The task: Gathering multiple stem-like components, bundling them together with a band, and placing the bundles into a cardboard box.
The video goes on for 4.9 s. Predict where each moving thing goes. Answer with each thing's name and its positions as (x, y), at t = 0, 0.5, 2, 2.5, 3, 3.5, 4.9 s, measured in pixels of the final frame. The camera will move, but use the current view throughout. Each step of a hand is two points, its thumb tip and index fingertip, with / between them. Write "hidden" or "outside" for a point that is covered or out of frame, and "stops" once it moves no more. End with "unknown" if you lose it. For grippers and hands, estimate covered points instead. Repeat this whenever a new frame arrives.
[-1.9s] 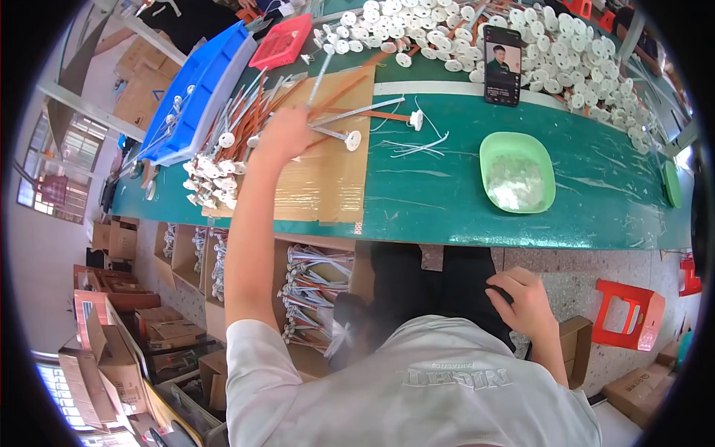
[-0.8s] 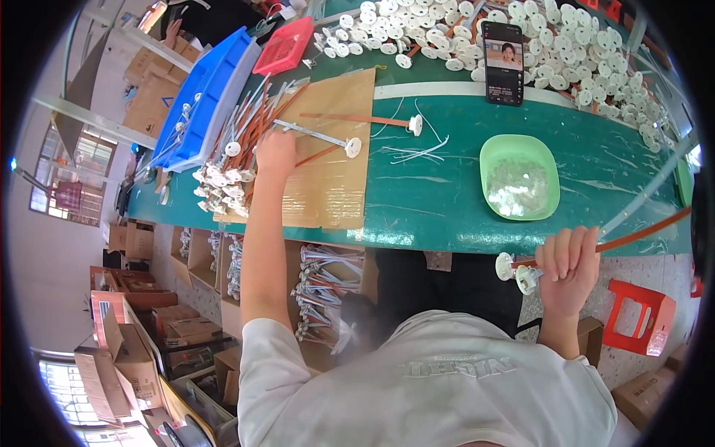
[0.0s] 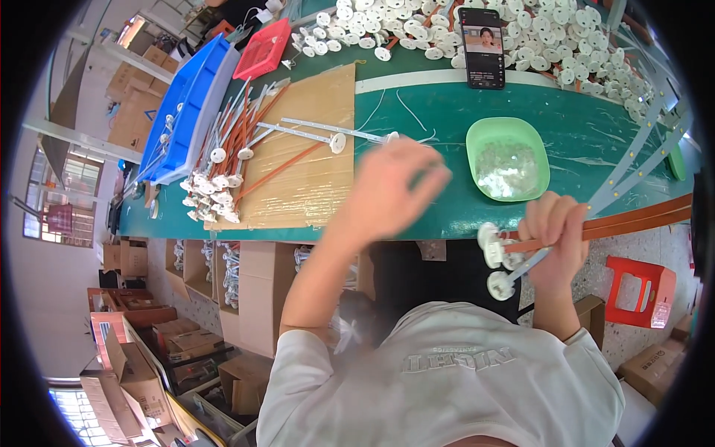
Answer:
bundle of orange and white LED strips with round caps: (592, 221) (592, 217) (596, 239) (549, 239) (576, 228) (570, 218) (561, 225)
left hand: (445, 177)/(437, 163) (411, 169)/(403, 154) (320, 132)/(328, 125) (457, 292)/(482, 283) (225, 148)/(214, 149) (259, 155)/(250, 154) (237, 147)/(229, 150)
right hand: (583, 201)/(557, 238) (573, 203)/(557, 230) (579, 225)/(563, 247) (509, 243)/(502, 236) (553, 223)/(545, 240) (549, 208)/(542, 223) (540, 218)/(533, 232)

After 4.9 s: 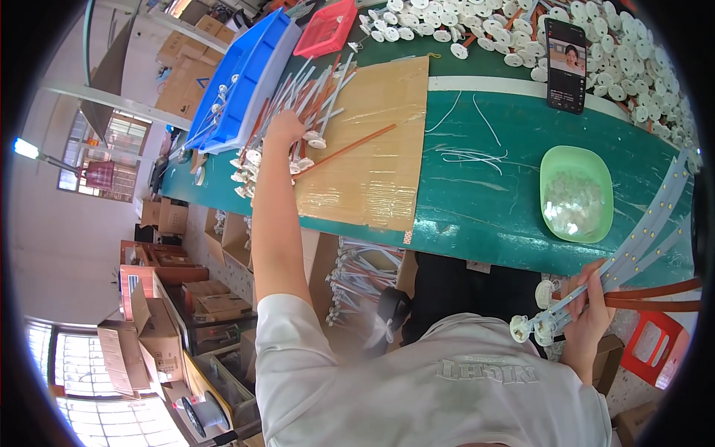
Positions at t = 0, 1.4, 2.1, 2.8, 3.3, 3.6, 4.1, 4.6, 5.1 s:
bundle of orange and white LED strips with round caps: (614, 282) (606, 277) (569, 317) (514, 310) (514, 342) (505, 345) (506, 346) (507, 346) (547, 370)
left hand: (302, 123)/(292, 124) (329, 69)/(330, 83) (535, 321)/(537, 329) (509, 326)/(519, 307) (521, 348)/(538, 331) (518, 344)/(528, 334) (525, 356)/(523, 352) (521, 353)/(524, 342) (514, 388)/(510, 376)
right hand: (598, 269)/(588, 280) (578, 270)/(571, 275) (553, 321)/(546, 312) (485, 333)/(507, 305) (499, 343)/(509, 334) (500, 355)/(501, 340) (485, 361)/(506, 324) (484, 341)/(488, 336) (529, 384)/(527, 385)

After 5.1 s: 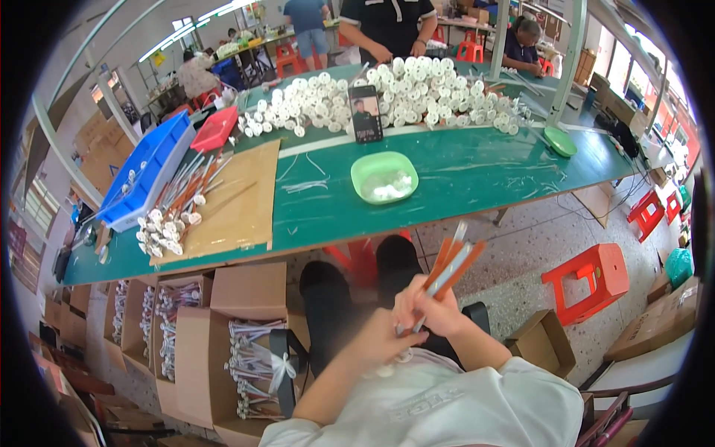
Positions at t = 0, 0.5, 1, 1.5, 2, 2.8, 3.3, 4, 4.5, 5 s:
bundle of orange and white LED strips with round caps: (430, 293) (421, 304) (306, 279) (282, 276) (313, 281) (385, 301) (392, 307) (379, 299) (381, 303) (380, 288)
white twist tie: (288, 167) (288, 167) (288, 167) (292, 171) (316, 203) (401, 309) (392, 308) (383, 307) (386, 313) (390, 294)
left hand: (422, 340)/(409, 333) (412, 319)/(419, 335) (309, 289)/(331, 296) (283, 285)/(304, 289) (310, 292)/(322, 269) (387, 315)/(410, 303) (395, 326)/(404, 319) (389, 315)/(389, 297) (381, 309)/(388, 304) (380, 296)/(384, 290)
right hand: (410, 295)/(414, 304) (398, 308)/(401, 311) (330, 168)/(329, 161) (311, 166)/(307, 165) (326, 238)/(326, 238) (408, 310)/(405, 306) (402, 335)/(396, 324) (388, 302)/(390, 303) (392, 307)/(394, 307) (382, 314)/(386, 304)

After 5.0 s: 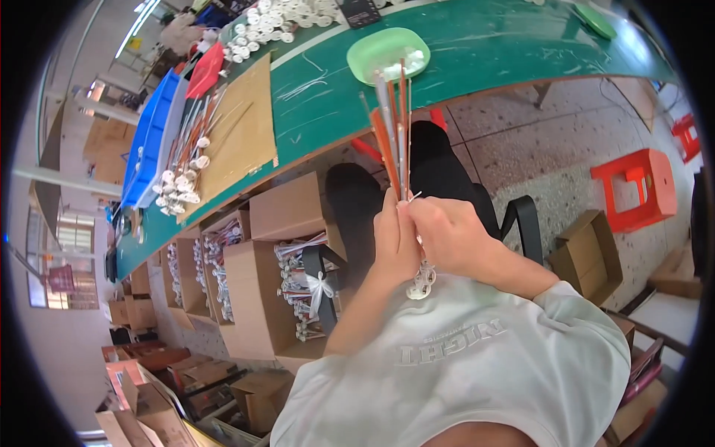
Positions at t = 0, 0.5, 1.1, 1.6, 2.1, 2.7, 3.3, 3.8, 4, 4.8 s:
bundle of orange and white LED strips with round caps: (402, 190) (404, 204) (389, 204) (411, 208) (409, 205) (415, 204) (414, 208) (420, 207) (420, 209) (413, 211)
white twist tie: (411, 198) (408, 206) (416, 211) (422, 215) hidden hidden hidden hidden (430, 214) hidden
left hand: (404, 200)/(411, 191) (393, 205)/(420, 207) (381, 213)/(393, 198) (405, 211)/(413, 201) (396, 208)/(410, 205) (411, 208)/(420, 204) (407, 213)/(415, 199) (420, 212)/(429, 213) (422, 214)/(426, 209) (415, 215)/(417, 216)
right hand: (408, 223)/(410, 211) (426, 220)/(420, 207) (411, 241)/(417, 225) (419, 219)/(422, 232) (437, 232)/(432, 220) (425, 228)/(425, 220) (437, 231)/(436, 220) (432, 235)/(435, 227) (426, 222)/(425, 231) (436, 237)/(429, 223)

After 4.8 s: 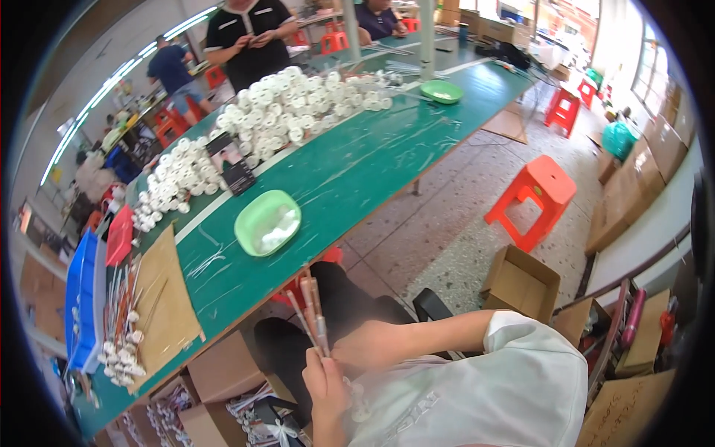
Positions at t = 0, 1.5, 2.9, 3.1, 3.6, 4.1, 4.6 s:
bundle of orange and white LED strips with round caps: (325, 352) (202, 381) outside outside outside outside outside
left hand: (327, 355)/(331, 353) (245, 367)/(275, 354) outside outside (323, 436)/outside (316, 426)/(316, 435) (324, 418)/(322, 426)
right hand: (354, 364)/(343, 356) (316, 327)/(323, 320) (213, 271)/(217, 256) (213, 261)/(218, 248) (216, 262)/(220, 250) (216, 288)/(216, 279) (209, 300)/(209, 295)

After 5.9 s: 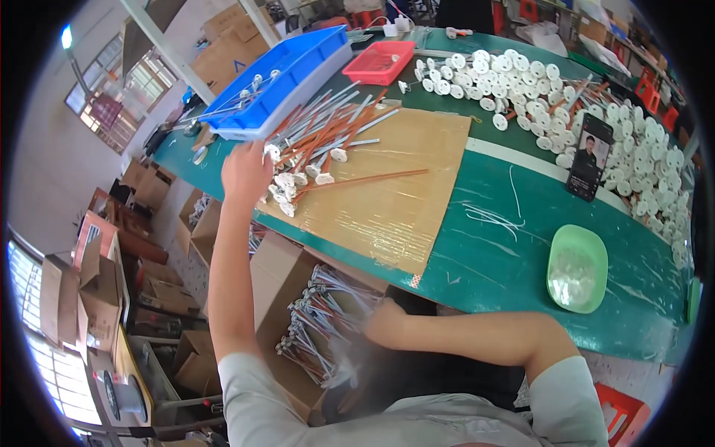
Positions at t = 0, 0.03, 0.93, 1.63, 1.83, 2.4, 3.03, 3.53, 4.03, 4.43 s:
bunch of mostly orange LED strips with round caps: (290, 132) (290, 132) (305, 126) (305, 136) (308, 131) (300, 119) (263, 132) (477, 356) (479, 389) (471, 382)
left hand: (269, 160)/(262, 154) (271, 144)/(264, 137) (308, 136)/(284, 143) (306, 144)/(291, 143) (307, 142)/(292, 140) (305, 129)/(297, 119) (291, 132)/(289, 134) (472, 393)/(482, 364) (483, 411)/(491, 394) (482, 400)/(481, 397)
right hand: (391, 334)/(385, 331) (387, 332)/(381, 329) (378, 337)/(373, 335) (382, 338)/(378, 335) (383, 336)/(377, 333) (383, 336)/(378, 334) (339, 349)/(341, 332) (473, 376)/(481, 375) (530, 368)/(511, 385) (488, 405)/(499, 397)

